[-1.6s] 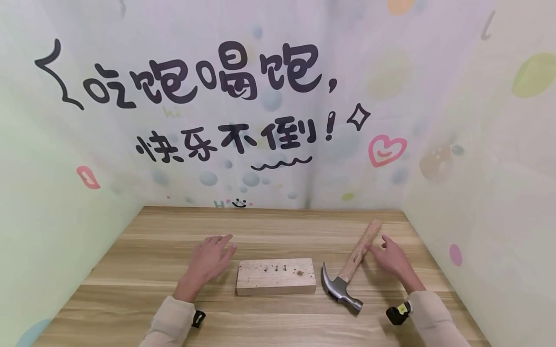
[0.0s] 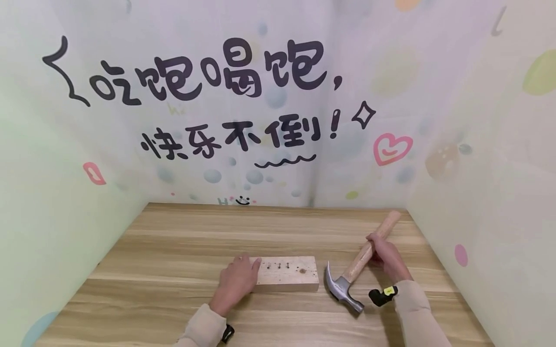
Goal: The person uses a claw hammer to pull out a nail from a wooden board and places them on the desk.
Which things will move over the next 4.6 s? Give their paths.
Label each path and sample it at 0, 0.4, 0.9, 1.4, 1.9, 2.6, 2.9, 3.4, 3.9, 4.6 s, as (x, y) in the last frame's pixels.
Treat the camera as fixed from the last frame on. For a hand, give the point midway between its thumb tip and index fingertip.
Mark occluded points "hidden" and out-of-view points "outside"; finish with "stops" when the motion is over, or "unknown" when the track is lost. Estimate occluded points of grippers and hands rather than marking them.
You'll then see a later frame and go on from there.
claw hammer with wooden handle: (360, 262) (362, 260) (362, 254) (360, 252) (357, 252) (337, 245) (314, 239) (293, 235) stops
wooden board: (279, 273) (280, 273) (283, 272) (285, 272) (286, 273) (292, 273) stops
small metal nail: (280, 265) (280, 265) (281, 263) (282, 262) (282, 260) (289, 260) (292, 260) hidden hidden hidden
left hand: (252, 259) (253, 258) (256, 251) (261, 242) (269, 237) (282, 234) (288, 234) (289, 235) unknown
right hand: (366, 242) (367, 231) (369, 218) (355, 229) (348, 232) (322, 236) (296, 234) (274, 235) (269, 237) (269, 236)

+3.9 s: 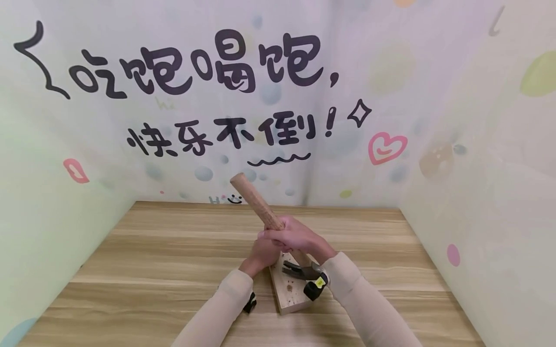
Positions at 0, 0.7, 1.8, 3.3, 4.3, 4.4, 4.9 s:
claw hammer with wooden handle: (283, 236) (284, 235) (314, 231) (324, 221) (319, 225) (318, 225) (314, 227)
small metal nail: hidden hidden (292, 264) (294, 254) (287, 255) stops
right hand: (262, 239) (263, 238) (299, 228) (311, 218) (305, 220) (304, 220) (300, 221)

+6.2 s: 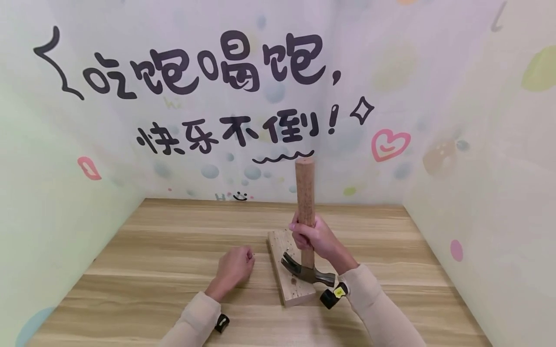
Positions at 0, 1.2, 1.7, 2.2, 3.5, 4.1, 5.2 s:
claw hammer with wooden handle: (307, 231) (308, 231) (309, 231) (310, 232) (280, 225) (283, 221) (284, 221)
left hand: (252, 261) (249, 261) (267, 239) (276, 232) stops
right hand: (293, 229) (295, 229) (295, 230) (295, 234) (266, 232) (268, 226) (269, 226)

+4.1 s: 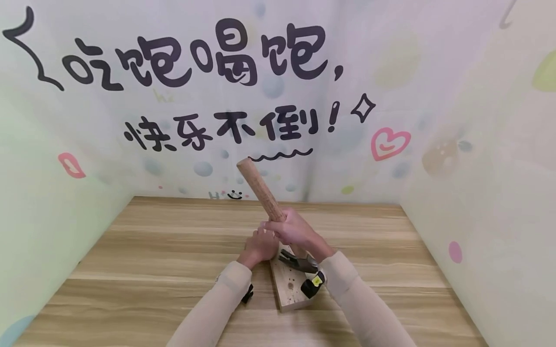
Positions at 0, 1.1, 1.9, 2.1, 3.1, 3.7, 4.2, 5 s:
claw hammer with wooden handle: (281, 224) (282, 224) (286, 223) (287, 223) (316, 228) (320, 230) (329, 222) (327, 223)
left hand: (273, 229) (274, 233) (274, 232) (275, 231) (276, 231) (276, 231) (274, 231) (286, 246)
right hand: (266, 228) (267, 229) (272, 229) (274, 229) (302, 231) (306, 232) (313, 224) (311, 224)

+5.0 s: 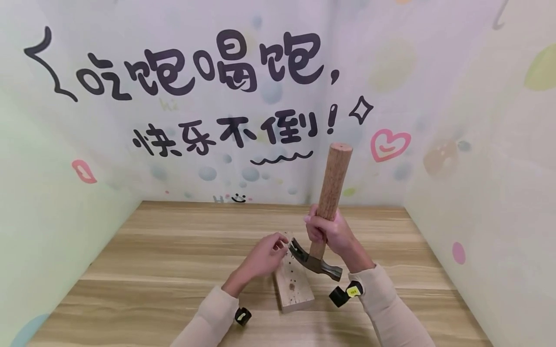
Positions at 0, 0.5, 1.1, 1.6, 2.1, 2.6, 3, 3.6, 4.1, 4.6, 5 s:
claw hammer with wooden handle: (324, 222) (321, 224) (318, 226) (314, 228) (309, 232) stops
small metal nail: (293, 248) (288, 250) (286, 250) (281, 249) (271, 246) (247, 247) (245, 251) (242, 258) (240, 263) hidden hidden
left hand: (287, 246) (292, 255) (289, 257) (284, 253) (272, 251) (248, 253) (239, 260) (236, 263) (235, 263) (240, 259) (260, 243)
right hand: (309, 222) (306, 222) (303, 224) (300, 226) (296, 230) (294, 233) stops

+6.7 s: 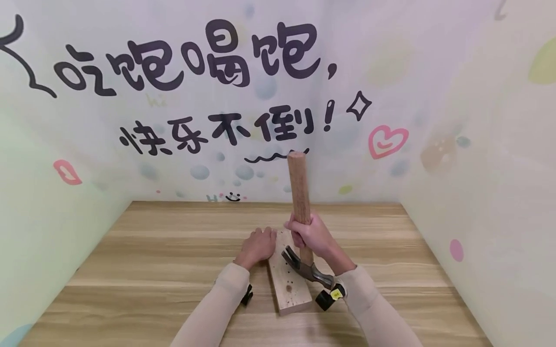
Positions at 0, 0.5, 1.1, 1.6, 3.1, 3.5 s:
claw hammer with wooden handle: (303, 227) (283, 218) (275, 217) (274, 212) (278, 214) (280, 215)
right hand: (288, 227) (269, 221) (260, 218) (262, 215) (266, 218) (268, 219)

